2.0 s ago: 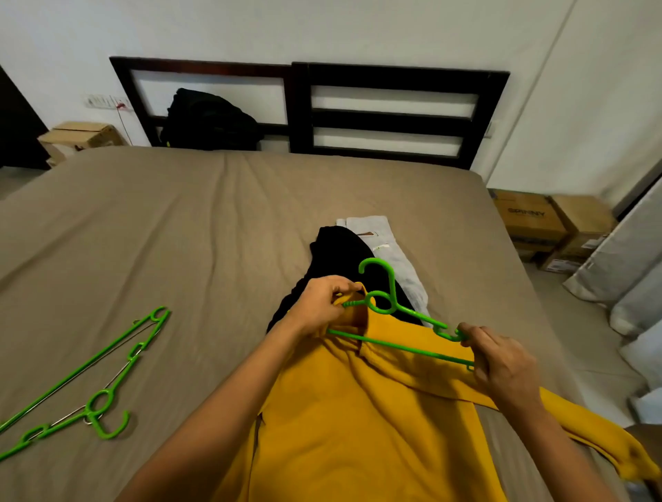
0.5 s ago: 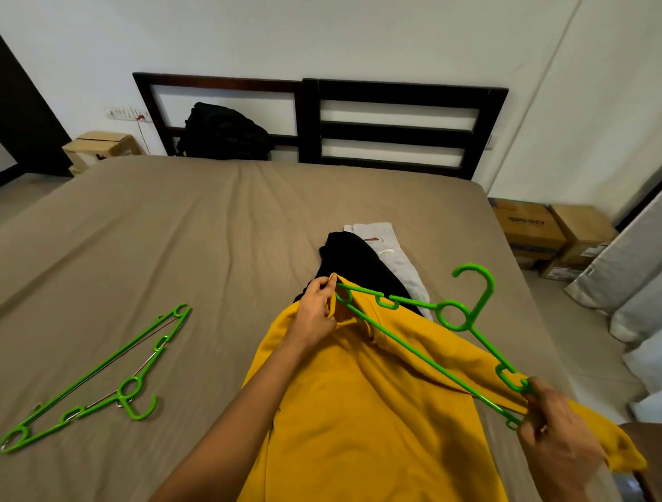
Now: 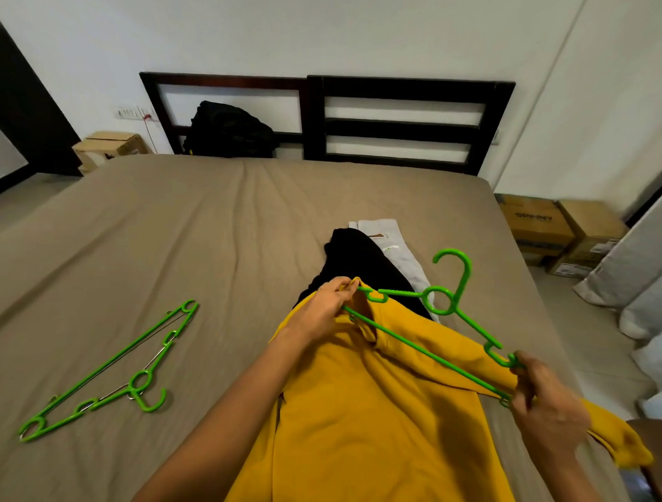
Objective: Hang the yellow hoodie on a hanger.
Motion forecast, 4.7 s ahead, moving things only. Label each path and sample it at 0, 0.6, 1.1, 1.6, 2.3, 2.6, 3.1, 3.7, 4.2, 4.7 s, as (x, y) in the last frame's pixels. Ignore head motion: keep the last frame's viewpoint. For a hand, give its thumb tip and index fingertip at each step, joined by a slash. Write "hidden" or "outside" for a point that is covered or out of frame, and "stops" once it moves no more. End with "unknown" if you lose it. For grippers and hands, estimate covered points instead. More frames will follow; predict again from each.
yellow sweatshirt: (370, 416) (365, 422) (358, 448) (349, 451) (364, 470) (363, 473) (370, 480) (379, 500) (353, 486) outside
green plastic hanger: (439, 301) (377, 312) (344, 330) (330, 331) (327, 312) (328, 308) (328, 285) (371, 309) (340, 238) (408, 195)
left hand: (339, 311)/(356, 275) (349, 316)/(367, 281) (340, 320)/(329, 327) (321, 323)/(320, 323) (304, 298)/(309, 288) (308, 345)/(307, 327) (310, 291)/(312, 299) (342, 292)/(349, 299) (303, 220)/(316, 235) (396, 167)/(383, 184)
right hand: (526, 384)/(519, 359) (460, 372)/(447, 351) (390, 360)/(386, 369) (398, 365)/(399, 347) (483, 364)/(483, 367) (468, 351)/(470, 350) (517, 383)/(516, 390) (491, 347)/(481, 366) (505, 363)/(553, 336) (584, 246)/(597, 275)

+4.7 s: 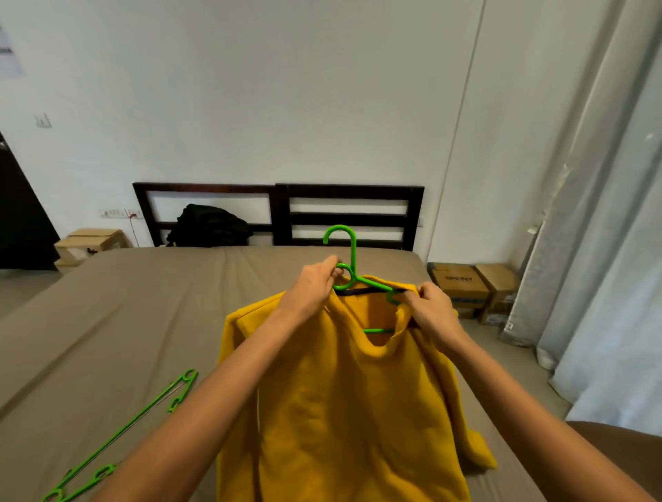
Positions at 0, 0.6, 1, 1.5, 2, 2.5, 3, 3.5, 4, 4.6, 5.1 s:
yellow sweatshirt: (346, 409) (349, 339) (363, 329) (422, 295) (468, 278) (431, 270) (389, 264) (418, 257) (469, 263) outside hidden
green plastic hanger: (344, 276) (342, 180) (375, 162) (411, 66) (475, 13) (458, 3) (418, 6) outside (485, 2) hidden hidden
left hand: (339, 267)/(335, 272) (320, 169)/(337, 158) (362, 144)/(368, 140) (379, 44)/(397, 28) (361, 78)/(369, 79) (335, 47)/(340, 55) (274, 52)/(300, 37) (317, 16)/(315, 37) (377, 61)/(380, 81) outside unknown
right hand: (406, 290)/(408, 299) (422, 231)/(423, 239) (438, 148)/(432, 167) (525, 100)/(511, 115) (609, 31)/(600, 57) (608, 10)/(610, 15) (626, 123)/(611, 118) (584, 14)/(562, 42) (630, 17)/(616, 38) unknown

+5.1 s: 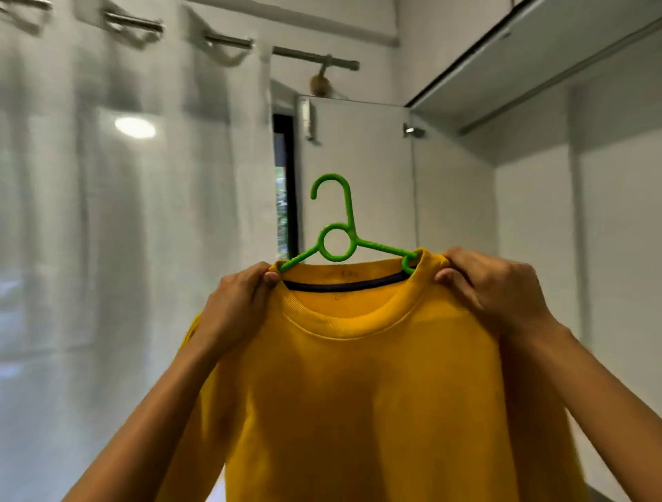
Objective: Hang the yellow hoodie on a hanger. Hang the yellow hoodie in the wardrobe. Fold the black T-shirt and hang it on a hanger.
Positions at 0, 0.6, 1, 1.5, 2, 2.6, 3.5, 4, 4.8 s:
yellow sweatshirt: (367, 404) (554, 309) (628, 258) outside outside hidden hidden hidden hidden
green plastic hanger: (337, 242) (522, 202) (591, 132) outside outside hidden hidden hidden hidden
left hand: (276, 268)/(275, 284) (486, 223)/(486, 237) (566, 183)/(558, 164) (614, 182)/(604, 166) (626, 194)/(625, 184) (518, 293)/(518, 296) outside unknown
right hand: (435, 268)/(445, 269) (620, 209)/(627, 200) outside outside outside (537, 266)/(537, 272) outside unknown

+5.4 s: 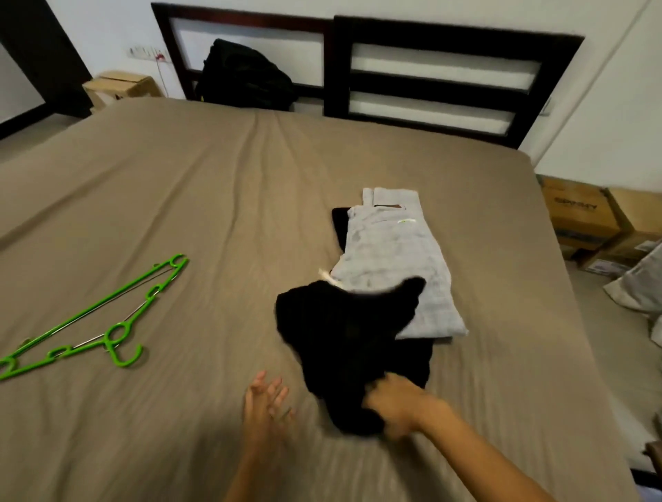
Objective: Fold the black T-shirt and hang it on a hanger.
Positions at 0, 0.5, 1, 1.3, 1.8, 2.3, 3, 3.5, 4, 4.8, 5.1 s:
black printed garment: (350, 347) (363, 417) (265, 451) (268, 443) (292, 392) (315, 401) outside (392, 501) (348, 501) outside outside
light grey checked trousers: (398, 261) (398, 261) (394, 269) (393, 252) (384, 154) (373, 177) stops
left hand: (258, 380)/(270, 372) (344, 486)/(321, 438) outside/(157, 492) outside/(252, 490) outside/(231, 475) outside/(235, 493) (272, 445)/(257, 394) (243, 446)/(279, 422) (230, 461)/(224, 421) (300, 496)/(309, 465) (223, 454)/(240, 424)
right hand: (366, 413)/(357, 396) outside/(328, 434) (404, 340)/(422, 342) (404, 296)/(400, 296) (332, 331)/(369, 338) (416, 364)/(413, 358) outside outside outside outside outside

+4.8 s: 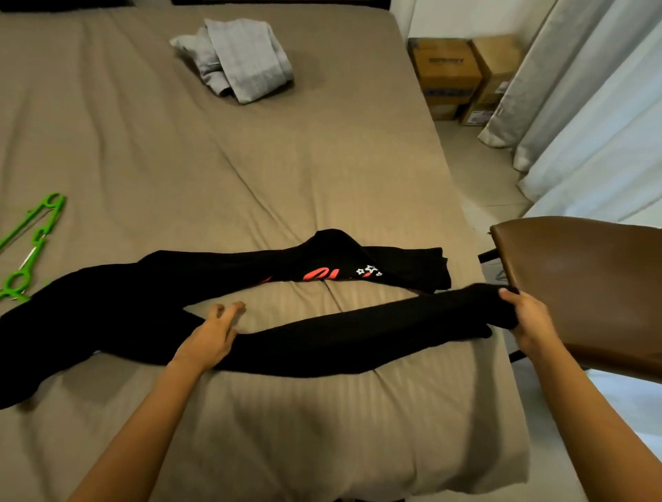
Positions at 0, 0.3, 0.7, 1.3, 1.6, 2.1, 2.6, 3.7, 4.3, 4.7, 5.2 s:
black printed garment: (243, 347) (228, 334) (248, 277) (260, 270) (251, 287) (254, 294) (247, 291) (265, 300) (268, 305) (273, 306) (355, 300)
left hand: (238, 326)/(241, 308) (163, 322)/(173, 301) (78, 225)/(82, 222) unknown
right hand: (496, 292)/(493, 290) (528, 320)/(522, 312) (490, 236)/(487, 237) (500, 327)/(495, 321) (450, 333)/(462, 336) (358, 274)/(361, 273) (269, 226)/(277, 218) (433, 301)/(418, 302) (460, 357)/(471, 367) (449, 301)/(461, 314) (584, 223)/(585, 224)

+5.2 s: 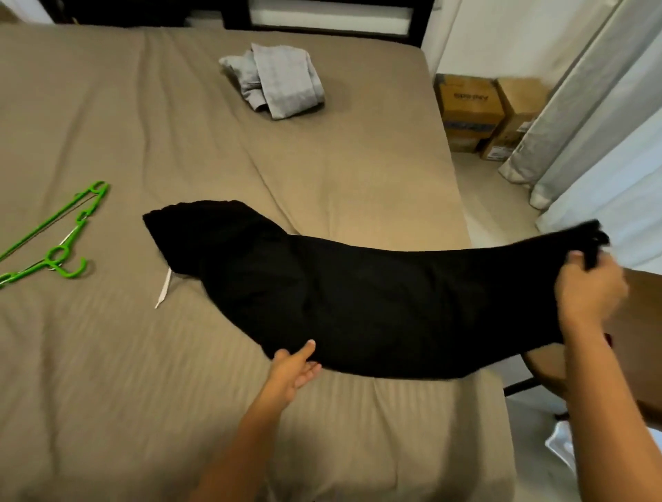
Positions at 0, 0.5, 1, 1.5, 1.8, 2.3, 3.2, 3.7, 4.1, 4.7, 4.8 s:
black printed garment: (357, 305) (297, 293) (288, 291) (255, 306) (226, 304) (225, 299) (195, 281) (196, 303) (212, 302) (281, 318) (283, 317)
left hand: (315, 343)/(305, 347) (243, 298)/(246, 332) (206, 246)/(218, 260) (126, 293)/(139, 319) (113, 300)/(119, 290) (95, 300)/(123, 296) (13, 299)/(43, 314) (149, 286)/(154, 317) (203, 298)/(141, 313) (203, 316)/(207, 333) (226, 306)/(207, 325)
right hand: (577, 255)/(579, 256) (325, 239)/(329, 243) (345, 221)/(348, 225) (316, 200)/(324, 200) (178, 231)/(195, 225) (143, 255)/(154, 252) (57, 246)/(81, 236) (276, 309)/(294, 324) (281, 309)/(293, 299) (359, 365)/(389, 354) (361, 374)/(387, 362)

